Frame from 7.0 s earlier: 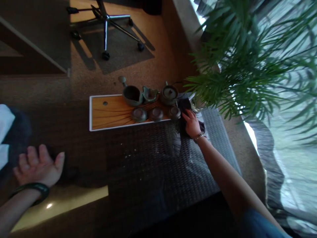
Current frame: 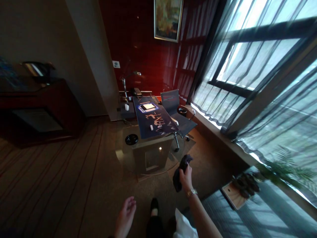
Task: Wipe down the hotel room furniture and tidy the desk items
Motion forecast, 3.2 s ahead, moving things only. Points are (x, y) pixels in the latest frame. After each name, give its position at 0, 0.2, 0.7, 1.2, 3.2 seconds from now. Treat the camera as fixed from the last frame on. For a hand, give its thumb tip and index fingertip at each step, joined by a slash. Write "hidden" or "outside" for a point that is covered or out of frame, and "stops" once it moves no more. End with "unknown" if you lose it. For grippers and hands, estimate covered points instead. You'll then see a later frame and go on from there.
dark cleaning cloth: (181, 172) (177, 148) (149, 151) (154, 151) (173, 139)
round black ashtray: (131, 139) (131, 139) (130, 142) (137, 144) (222, 178)
small white matchbox: (152, 127) (152, 127) (152, 127) (152, 127) (164, 127)
left hand: (136, 203)/(133, 199) (130, 162)/(125, 163) (128, 143)/(126, 141) (135, 137)/(136, 138) (180, 127)/(173, 130)
right hand: (180, 172)/(182, 165) (174, 146)/(175, 141) (151, 157)/(146, 149) (153, 142)/(156, 142) (197, 167)/(194, 167)

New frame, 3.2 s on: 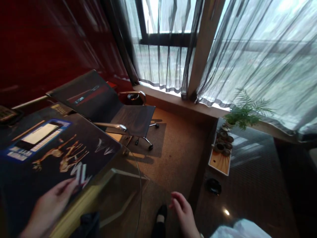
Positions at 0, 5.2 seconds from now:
dark cleaning cloth: (88, 225) (43, 151)
small white matchbox: (81, 174) (63, 197)
right hand: (176, 200)/(174, 195) (56, 148)/(61, 143)

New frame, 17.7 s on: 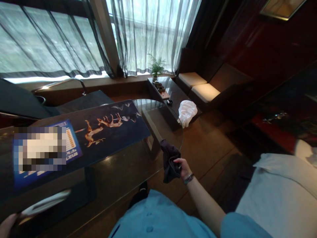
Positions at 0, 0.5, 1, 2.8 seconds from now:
dark cleaning cloth: hidden (188, 141) (185, 124) (138, 103)

